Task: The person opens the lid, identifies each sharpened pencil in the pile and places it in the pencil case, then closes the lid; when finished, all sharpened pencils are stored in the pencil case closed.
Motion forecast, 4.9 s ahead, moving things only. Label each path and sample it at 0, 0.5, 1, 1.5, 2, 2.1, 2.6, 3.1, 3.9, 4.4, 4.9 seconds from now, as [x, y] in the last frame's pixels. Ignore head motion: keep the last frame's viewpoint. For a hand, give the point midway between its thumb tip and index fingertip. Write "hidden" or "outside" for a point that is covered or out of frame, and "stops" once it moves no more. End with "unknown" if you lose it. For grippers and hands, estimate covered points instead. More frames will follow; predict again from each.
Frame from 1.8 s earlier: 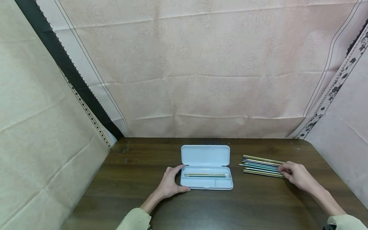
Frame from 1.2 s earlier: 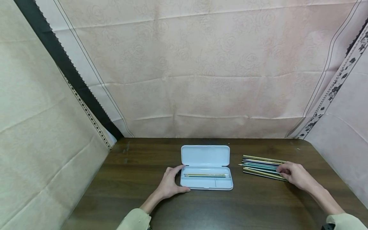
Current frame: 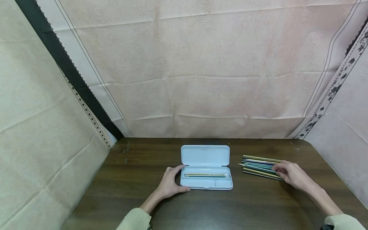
light blue pencil: [263, 169] [256, 169] [246, 169] [240, 170] [225, 170] [223, 169] [214, 171] [209, 171] stops
right hand: [274, 172] [265, 172] [254, 171] [244, 170] [232, 171] [230, 171] [222, 172] [217, 172] [214, 173] [235, 167] [263, 167]

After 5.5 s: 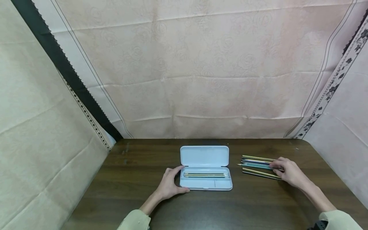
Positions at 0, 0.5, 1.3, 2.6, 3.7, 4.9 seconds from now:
teal pencil: [261, 167] [261, 167] [262, 169] [251, 170] [233, 169] [214, 169]
right hand: [270, 169] [271, 170] [271, 170] [262, 171] [240, 171] [223, 171]

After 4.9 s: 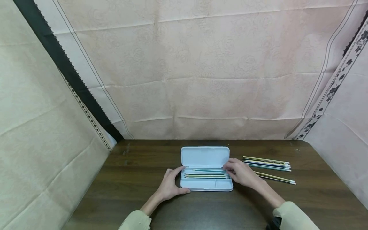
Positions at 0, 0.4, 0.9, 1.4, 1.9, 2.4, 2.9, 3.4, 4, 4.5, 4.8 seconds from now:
right hand: [224, 172] [220, 172] [217, 172] [216, 172] [231, 166] [263, 168] [271, 169] stops

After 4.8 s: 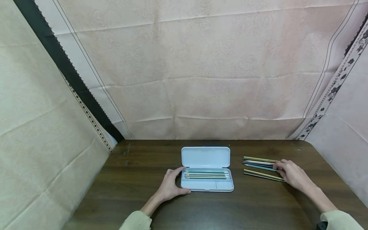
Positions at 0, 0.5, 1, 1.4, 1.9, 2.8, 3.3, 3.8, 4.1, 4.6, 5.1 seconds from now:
pair of teal pencils: [267, 168] [266, 168] [262, 168] [258, 169] [250, 171] [225, 171] [214, 170] [208, 170] stops
right hand: [274, 170] [272, 170] [268, 170] [264, 171] [257, 171] [234, 173] [223, 172] [217, 171] [215, 172] [218, 170] [246, 163]

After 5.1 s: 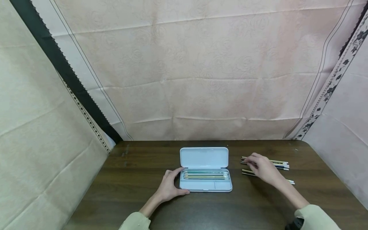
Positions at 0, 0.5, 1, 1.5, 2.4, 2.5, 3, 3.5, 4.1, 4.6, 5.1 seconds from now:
pale yellow pencil: hidden hidden [265, 163] [265, 163] [265, 164] [265, 164] [265, 164] [265, 163] [263, 163] [260, 165] [254, 168]
right hand: [245, 163] [264, 164] [273, 164] [276, 164] [276, 164] [275, 165] [274, 165] [274, 165] [271, 165] [266, 166] [261, 170]

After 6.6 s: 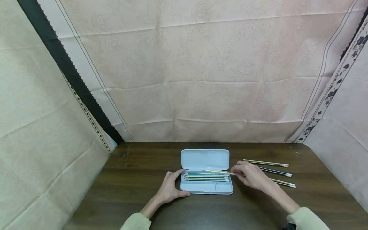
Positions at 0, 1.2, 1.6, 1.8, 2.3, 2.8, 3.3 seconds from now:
pale yellow pencil: [227, 172] [208, 175] [207, 177] stops
right hand: [233, 174] [216, 176] [213, 178] [213, 178] [213, 176] [225, 157] [228, 151]

